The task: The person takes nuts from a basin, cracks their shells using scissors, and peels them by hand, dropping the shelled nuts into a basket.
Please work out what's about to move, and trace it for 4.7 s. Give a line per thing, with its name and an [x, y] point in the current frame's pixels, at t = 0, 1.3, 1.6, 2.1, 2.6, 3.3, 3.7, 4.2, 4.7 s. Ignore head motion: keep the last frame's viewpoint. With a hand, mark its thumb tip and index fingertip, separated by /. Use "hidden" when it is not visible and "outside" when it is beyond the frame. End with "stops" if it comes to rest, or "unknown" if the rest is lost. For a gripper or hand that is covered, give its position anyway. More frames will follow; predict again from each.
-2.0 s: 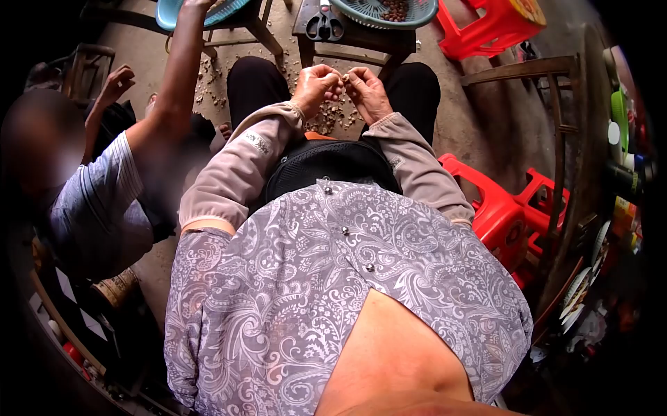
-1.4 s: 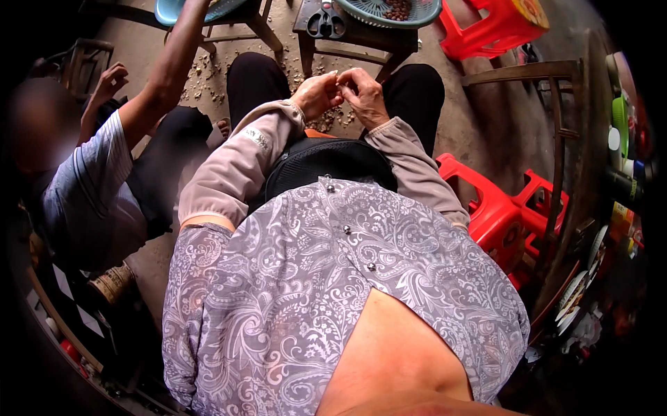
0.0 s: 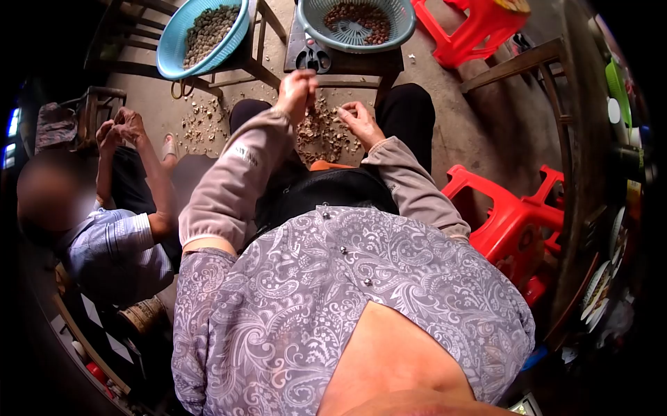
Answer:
black-handled scissors: [312, 52] [301, 104] [320, 126] [324, 129] [318, 133] [320, 123] stops
left hand: [308, 84]/[315, 73] [312, 115]/[312, 112] [316, 141]/[314, 122] [321, 145]/[318, 125] [322, 148]/[319, 143] [315, 131]/[311, 115] [314, 131]/[310, 118] stops
right hand: [343, 114]/[344, 109] [345, 99]/[340, 95] [340, 105]/[338, 101] [341, 107]/[342, 107] [329, 113]/[330, 112] [338, 106]/[336, 107] stops

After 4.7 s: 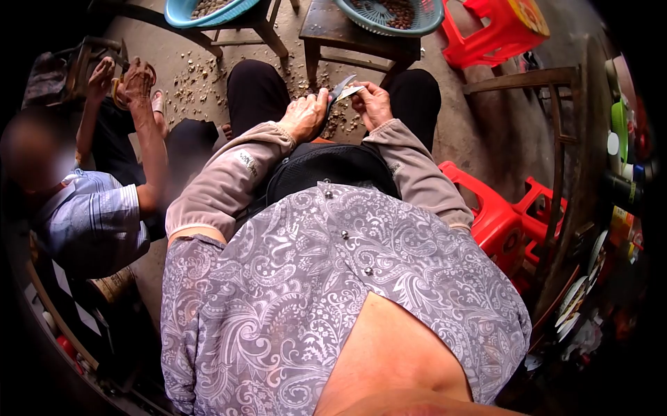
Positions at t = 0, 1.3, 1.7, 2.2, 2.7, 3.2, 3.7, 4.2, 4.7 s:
black-handled scissors: [331, 98] [324, 81] [333, 96] [337, 94] [337, 100] [316, 82] [334, 26] stops
small pale-shelled nut: [349, 87] [340, 89] [353, 79] [353, 81] [353, 80] [357, 75] [358, 74] [351, 75] [346, 86]
left hand: [326, 104]/[323, 94] [336, 94]/[336, 73] [331, 106]/[333, 90] [333, 99]/[330, 94] [332, 113]/[332, 101] [329, 86]/[321, 83] [337, 23]/[328, 13] [351, 78]/[347, 84] [346, 90]/[345, 90]
right hand: [356, 83]/[352, 87] [348, 88]/[343, 86] [361, 77]/[361, 73] [358, 78]/[360, 76] [359, 77]/[362, 78] [366, 74]/[364, 70] [366, 74]/[364, 69] [357, 76]/[357, 70] [350, 83]/[349, 85]

